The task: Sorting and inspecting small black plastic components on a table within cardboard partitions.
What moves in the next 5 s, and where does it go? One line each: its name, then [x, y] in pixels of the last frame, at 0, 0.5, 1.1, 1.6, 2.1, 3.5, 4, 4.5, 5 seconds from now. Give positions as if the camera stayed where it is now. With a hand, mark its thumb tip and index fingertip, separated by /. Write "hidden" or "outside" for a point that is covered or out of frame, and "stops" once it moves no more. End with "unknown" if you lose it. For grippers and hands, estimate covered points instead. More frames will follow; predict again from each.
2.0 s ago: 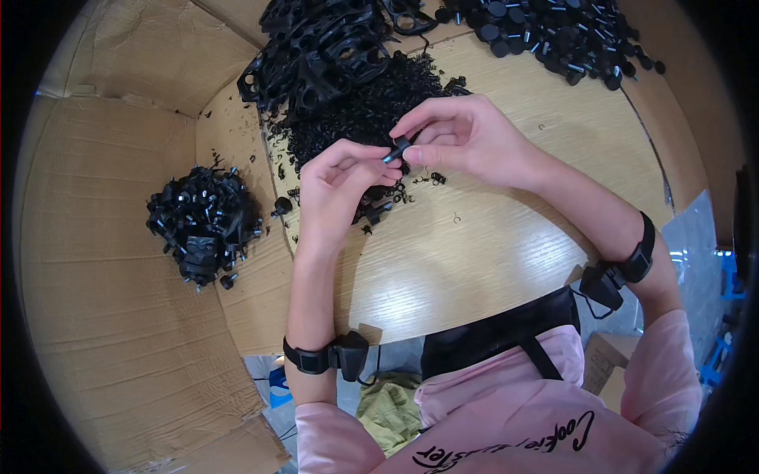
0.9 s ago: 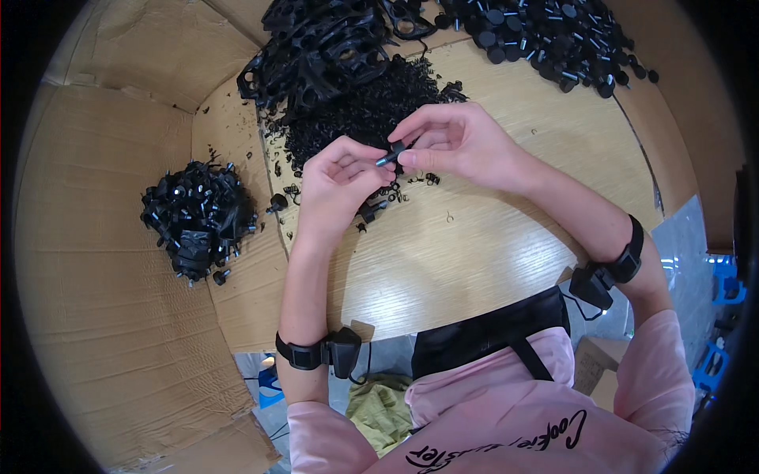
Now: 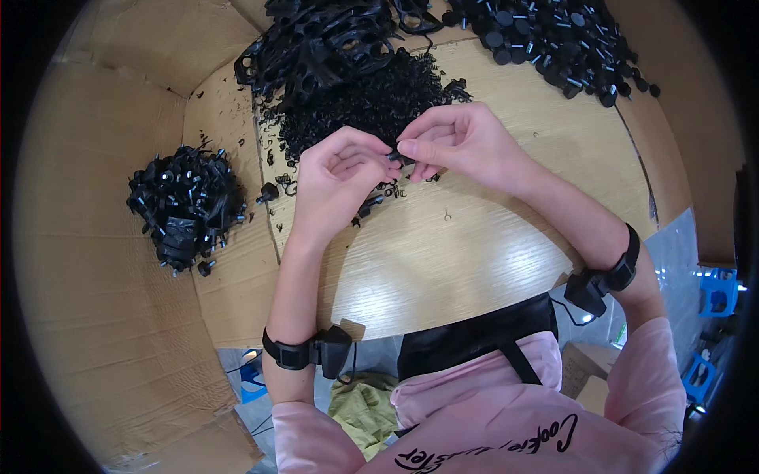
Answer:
black rubber foot with metal stud: [401, 155] [397, 155] [397, 153] [398, 153] [404, 149] [408, 147] [410, 150] [402, 127] [465, 63]
left hand: [379, 161]/[386, 148] [389, 166]/[386, 154] [389, 167]/[387, 153] [391, 165]/[387, 150] [385, 154]/[383, 136] [394, 154]/[394, 135] [392, 161]/[390, 150] [377, 147]/[373, 142] [224, 137]/[224, 139]
right hand: [405, 145]/[402, 147] [408, 149]/[400, 144] [408, 145]/[400, 142] [408, 141]/[399, 143] [412, 134]/[403, 137] [422, 160]/[407, 140] [431, 157]/[413, 149] [413, 143]/[408, 119] [472, 63]/[464, 55]

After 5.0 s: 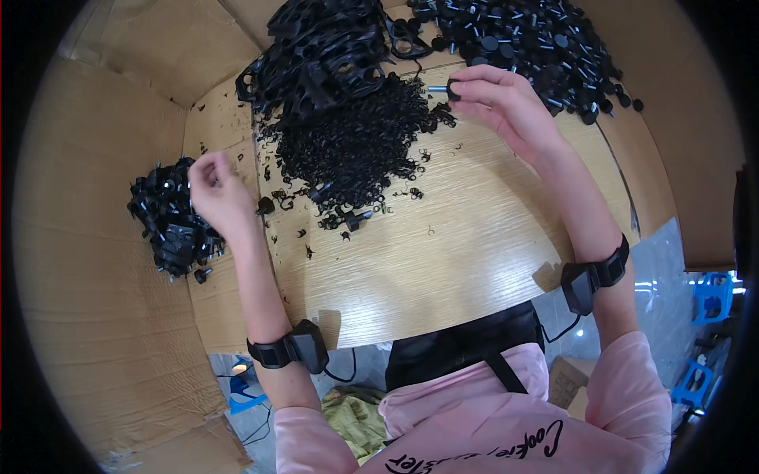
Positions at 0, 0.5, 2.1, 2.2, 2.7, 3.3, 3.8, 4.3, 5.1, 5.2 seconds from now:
black rubber foot with metal stud: [448, 89] [397, 136] [395, 143] [396, 142] [451, 62] hidden hidden hidden hidden hidden
black rubber foot with metal stud: [356, 219] [356, 219] [356, 219] [356, 219] [356, 219] [325, 245] [358, 159] [359, 167] [367, 158] [364, 160]
left hand: [224, 153]/[224, 154] [375, 163]/[374, 140] [374, 160]/[375, 157] [373, 159]/[373, 156] [314, 141]/[309, 129] [279, 139]/[284, 127] [378, 162]/[371, 142] [375, 165]/[369, 146] stops
right hand: [455, 89]/[448, 80] [409, 151]/[406, 126] [407, 157]/[400, 132] [408, 156]/[401, 131] [467, 82]/[475, 55] [367, 232]/[353, 208] [399, 157]/[399, 131] [392, 171]/[387, 134] [394, 165]/[389, 136] [395, 164]/[387, 140]

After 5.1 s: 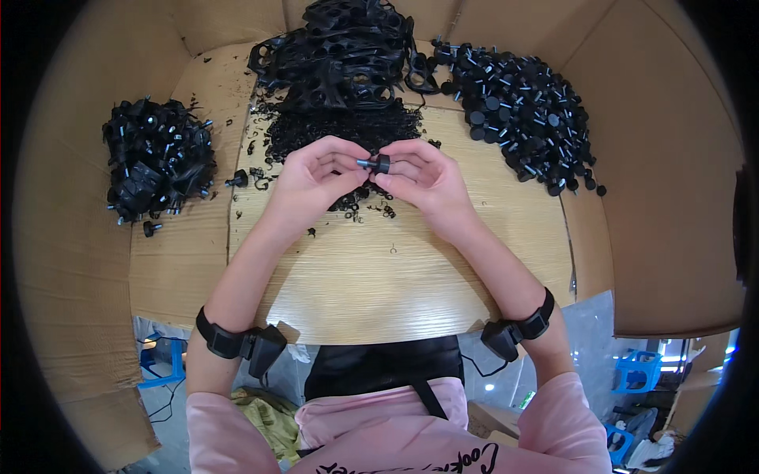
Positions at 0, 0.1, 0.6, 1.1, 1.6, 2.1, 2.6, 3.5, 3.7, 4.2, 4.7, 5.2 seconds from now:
black rubber foot with metal stud: [377, 164] [372, 164] [372, 165] [370, 169] [377, 165] [377, 167] [374, 172] [379, 168] [382, 161] [380, 162] [375, 168] [458, 118]
left hand: [361, 179]/[364, 157] [358, 177]/[362, 155] [348, 167]/[360, 150] [354, 172]/[361, 163] [360, 173]/[360, 163] [359, 175]/[359, 166] [357, 182]/[356, 170] [354, 169]/[355, 148] [355, 170]/[356, 149] [343, 157]/[335, 137] [342, 169]/[347, 160] [244, 115]/[243, 109]
right hand: [381, 180]/[383, 152] [382, 179]/[380, 156] [382, 180]/[379, 155] [382, 184]/[379, 158] [382, 182]/[380, 152] [377, 186]/[376, 154] [372, 192]/[373, 159] [380, 187]/[379, 162] [383, 178]/[386, 153] [385, 177]/[388, 156] [383, 179]/[382, 157] [464, 129]/[461, 110]

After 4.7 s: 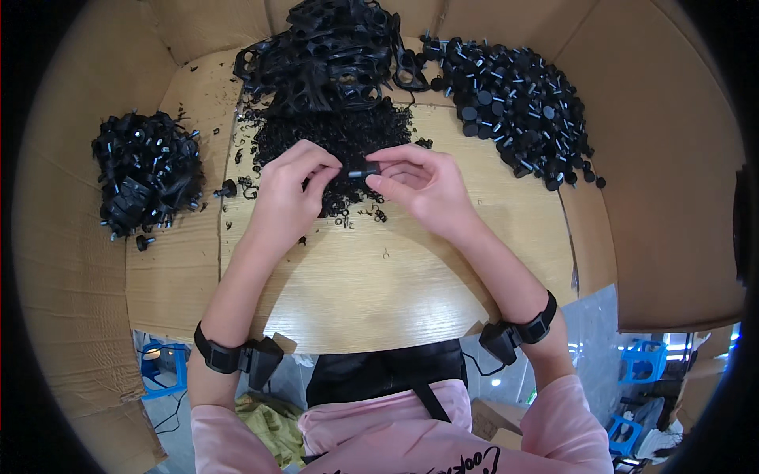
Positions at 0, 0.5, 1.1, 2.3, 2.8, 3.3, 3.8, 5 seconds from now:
black rubber foot with metal stud: [368, 171] [452, 115] [373, 167] [454, 112] hidden hidden hidden hidden
black rubber foot with metal stud: [228, 188] [228, 188] [228, 188] [228, 188] [268, 176] [312, 165] [358, 155] [359, 151]
left hand: [333, 173]/[337, 164] [230, 123]/[230, 116] [363, 174]/[363, 161] [362, 198]/[362, 193] [266, 171]/[279, 135] [303, 164]/[305, 112] [348, 168]/[349, 137] [338, 167]/[337, 148]
right hand: [374, 182]/[373, 160] [457, 126]/[455, 107] [389, 169]/[371, 156] [448, 129]/[452, 105] [480, 87]/[497, 51] [364, 162]/[374, 140] [363, 174]/[373, 146] [371, 169]/[372, 141]

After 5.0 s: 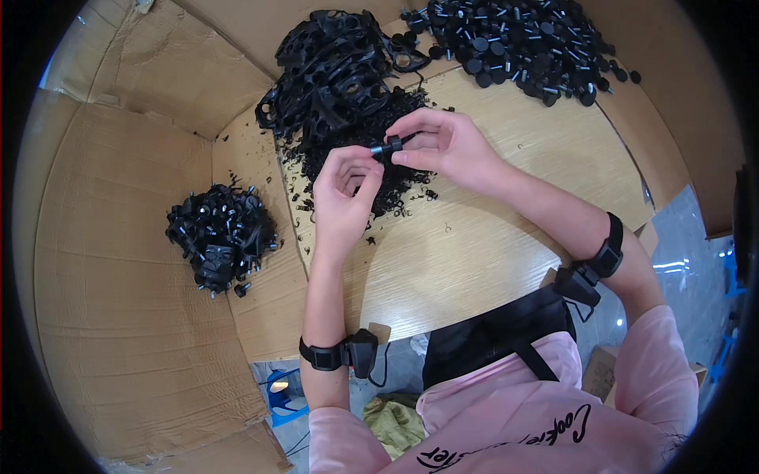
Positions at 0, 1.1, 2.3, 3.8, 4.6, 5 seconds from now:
left hand: [376, 167]/[367, 153] [379, 166]/[377, 156] [399, 167]/[391, 151] [386, 159]/[381, 149] [413, 175]/[417, 169] [327, 176]/[316, 160]
right hand: [400, 159]/[391, 134] [403, 175]/[395, 160] [411, 149]/[399, 139] [420, 134]/[401, 130] [430, 134]/[407, 123] [489, 30]/outside

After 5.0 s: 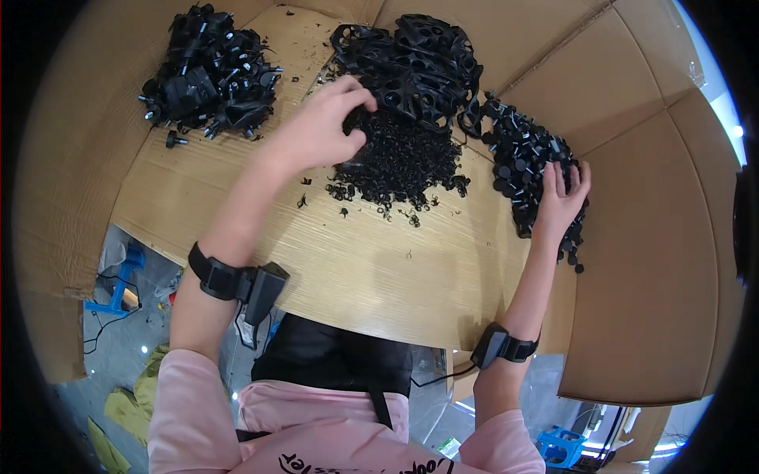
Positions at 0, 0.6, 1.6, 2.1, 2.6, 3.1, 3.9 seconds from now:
black rubber foot with metal stud: hidden [394, 145] [428, 176] stops
left hand: [361, 130]/[367, 112] [396, 163]/[396, 144] [415, 173]/[419, 155] [411, 177]/[416, 156] [411, 177]/[415, 163] [414, 173]/[421, 163] [411, 183]/[415, 175]
right hand: [543, 167]/[568, 162] [421, 190]/[430, 167] [426, 191]/[433, 162] [425, 187]/[429, 168] [433, 183]/[430, 170] [430, 189]/[436, 164] [427, 192]/[430, 166]

